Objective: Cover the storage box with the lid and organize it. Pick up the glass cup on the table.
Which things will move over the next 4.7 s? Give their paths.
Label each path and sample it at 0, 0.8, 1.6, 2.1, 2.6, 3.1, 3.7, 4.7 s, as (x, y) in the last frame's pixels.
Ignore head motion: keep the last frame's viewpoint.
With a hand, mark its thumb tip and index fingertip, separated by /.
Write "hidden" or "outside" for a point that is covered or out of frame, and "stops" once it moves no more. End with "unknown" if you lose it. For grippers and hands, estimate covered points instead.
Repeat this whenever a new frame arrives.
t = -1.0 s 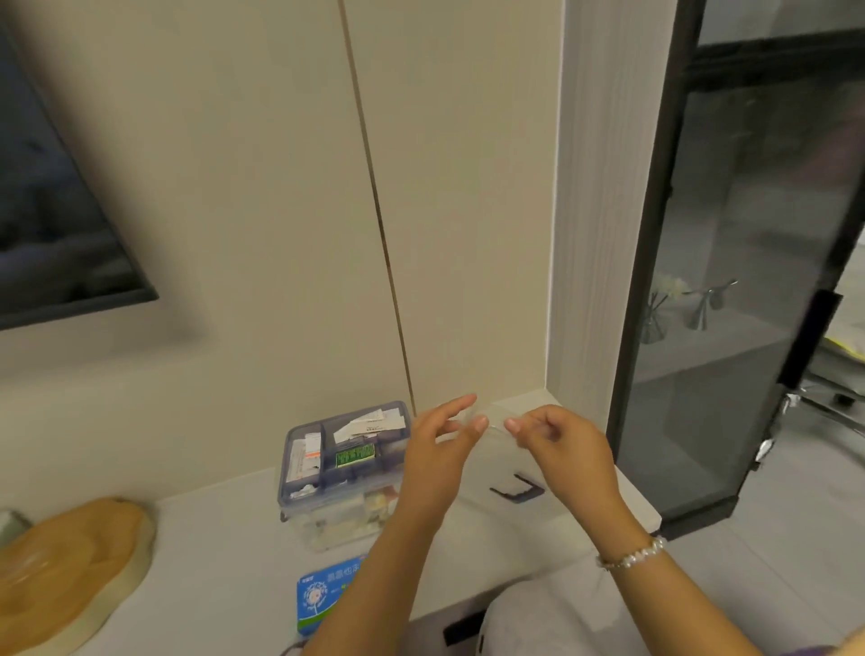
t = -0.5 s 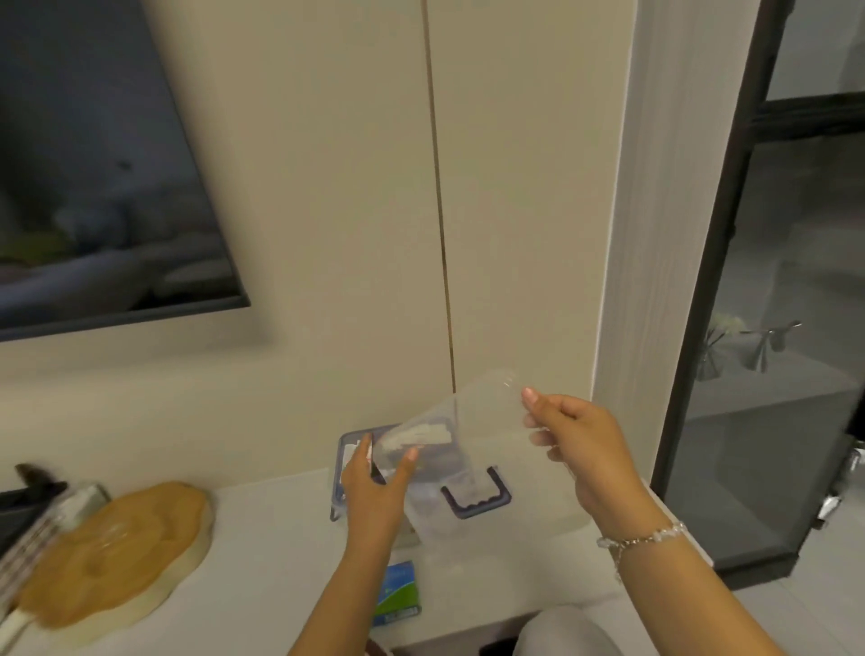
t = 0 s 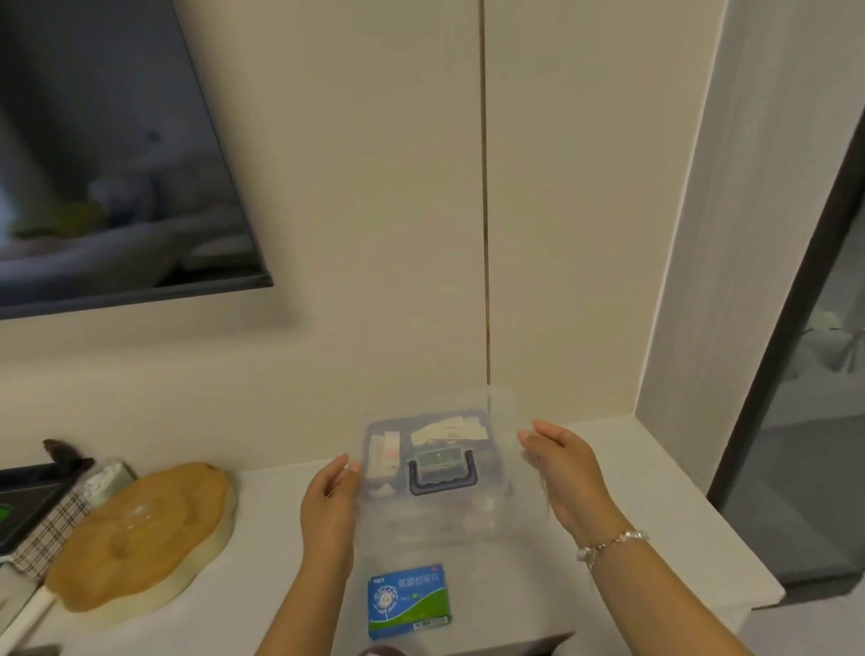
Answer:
clear plastic lid with dark handle: (442, 467) (430, 452) (430, 450) (426, 440) stops
left hand: (356, 465)/(345, 453) (366, 449)/(353, 446) (367, 446)/(361, 446) (369, 438)/(344, 438) (602, 528)/(600, 508) outside outside outside
right hand: (518, 433)/(527, 419) (487, 433)/(499, 426) (489, 427)/(491, 416) (487, 427)/(490, 415) (698, 533)/(680, 512) outside outside outside

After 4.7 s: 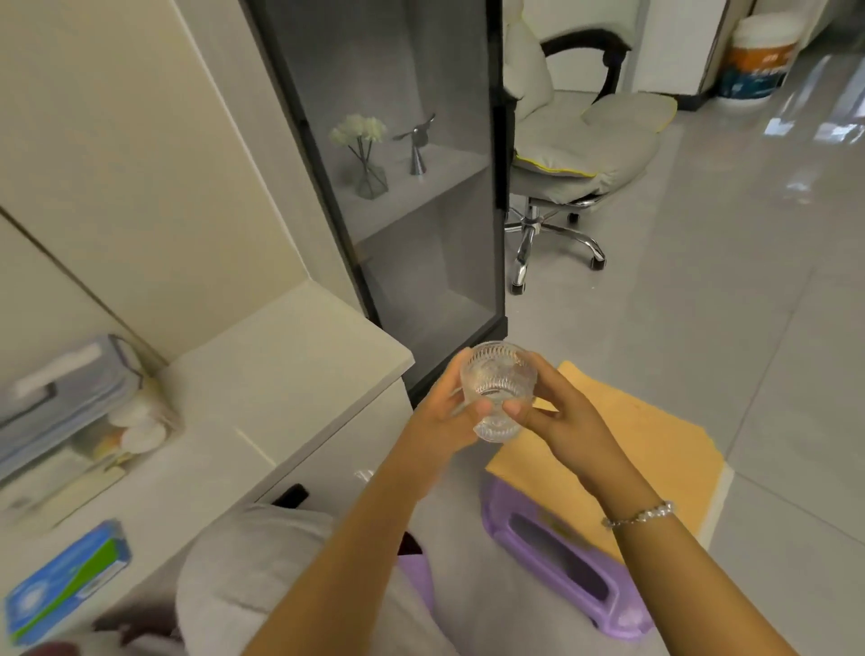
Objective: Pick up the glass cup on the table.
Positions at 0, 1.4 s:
ribbed clear glass cup: (497, 388) (73, 491)
left hand: (501, 397)/(494, 358) (105, 486)/(76, 453)
right hand: (502, 399)/(501, 354) (110, 489)/(97, 448)

